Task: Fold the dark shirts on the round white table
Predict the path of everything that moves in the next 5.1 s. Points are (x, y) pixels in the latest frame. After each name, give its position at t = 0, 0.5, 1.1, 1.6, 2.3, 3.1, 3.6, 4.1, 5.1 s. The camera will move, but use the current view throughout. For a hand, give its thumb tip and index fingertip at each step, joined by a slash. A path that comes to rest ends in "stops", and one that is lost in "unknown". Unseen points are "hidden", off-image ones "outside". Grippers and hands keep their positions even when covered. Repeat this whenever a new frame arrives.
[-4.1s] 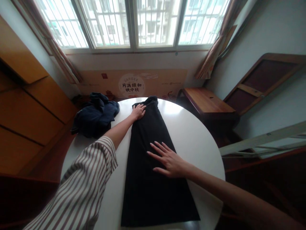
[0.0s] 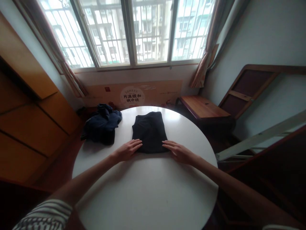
black garment: (150, 134) (151, 160) (152, 162) (152, 162) (152, 162) (151, 171) (147, 118) (149, 156) (148, 155)
left hand: (138, 153)/(143, 146) (139, 190)/(144, 185) (162, 131)/(166, 129) (142, 128)/(143, 124) (141, 148)/(135, 141) (129, 176)/(124, 149) (133, 126)/(126, 118) (136, 157)/(129, 148) (130, 145)/(129, 139)
right hand: (173, 152)/(162, 146) (184, 182)/(172, 183) (152, 207)/(138, 180) (168, 158)/(167, 153) (158, 146)/(163, 145) (180, 158)/(177, 144) (168, 118)/(169, 109) (163, 156)/(167, 142) (161, 141)/(159, 136)

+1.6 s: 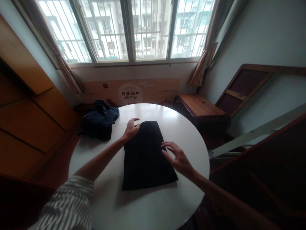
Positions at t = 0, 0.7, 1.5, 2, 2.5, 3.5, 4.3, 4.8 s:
black garment: (147, 156) (148, 156) (144, 162) (142, 113) (144, 150) (143, 150) stops
left hand: (139, 124)/(139, 120) (137, 143)/(132, 137) (124, 168)/(119, 143) (129, 122)/(122, 113) (132, 152)/(126, 143) (126, 140)/(125, 135) (146, 148)/(147, 139) (131, 165)/(135, 158)
right hand: (162, 153)/(161, 148) (154, 141)/(159, 140) (172, 152)/(170, 138) (162, 114)/(164, 105) (158, 150)/(163, 138) (156, 136)/(154, 131) (145, 154)/(145, 139) (160, 160)/(153, 151)

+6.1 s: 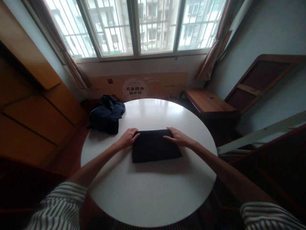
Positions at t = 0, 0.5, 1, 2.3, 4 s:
black garment: (155, 146) (154, 128) (155, 141) (156, 139) (191, 128)
left hand: (140, 134)/(139, 129) (141, 121)/(141, 117) (143, 156)/(148, 153) (139, 150)/(146, 148) unknown
right hand: (165, 137)/(165, 127) (169, 123)/(166, 117) (180, 151)/(171, 149) (169, 150)/(163, 147) (199, 127)/(201, 121)

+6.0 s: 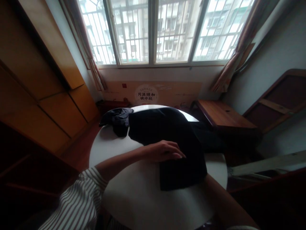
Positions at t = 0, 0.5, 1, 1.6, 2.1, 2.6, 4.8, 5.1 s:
navy button-up shirt: hidden (173, 155) (154, 140) (159, 146) (153, 152) (155, 151) (149, 169) (153, 165)
left hand: (176, 151)/(178, 151) (152, 145)/(152, 140) (117, 119)/(123, 124) (144, 135)/(143, 139) (128, 125)/(129, 138) (143, 143)/(143, 136) (151, 143)/(152, 141) (147, 141)/(149, 140)

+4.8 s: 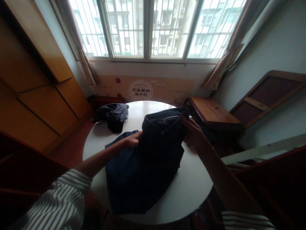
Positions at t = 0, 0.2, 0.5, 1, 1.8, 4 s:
navy button-up shirt: (146, 163) (150, 159) (158, 156) (148, 128) (150, 132) (151, 153)
left hand: (148, 139)/(148, 137) (143, 136)/(145, 135) (129, 139)/(132, 133) (138, 101)/(138, 100) (122, 150)/(115, 157) (155, 113)/(155, 109)
right hand: (182, 117)/(173, 117) (188, 117)/(180, 116) (187, 126)/(182, 124) (169, 117)/(172, 117) (175, 152)/(172, 155) (166, 137)/(161, 134)

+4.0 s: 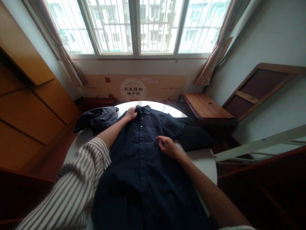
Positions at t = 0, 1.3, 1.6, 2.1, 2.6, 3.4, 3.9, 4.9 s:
navy button-up shirt: (144, 163) (148, 133) (146, 130) (147, 132) (146, 161) (146, 154) (146, 155) (145, 152)
left hand: (147, 116)/(146, 112) (140, 120)/(145, 116) (123, 159)/(127, 151) (118, 149)/(120, 149) (123, 167)/(122, 168) (135, 112)/(136, 106) (127, 119)/(124, 117) (102, 112)/(101, 107)
right hand: (160, 142)/(155, 139) (161, 120)/(160, 117) (172, 167)/(168, 155) (182, 148)/(178, 150) (169, 177)/(167, 176) (140, 156)/(137, 146) (140, 156)/(137, 147) outside/(116, 199)

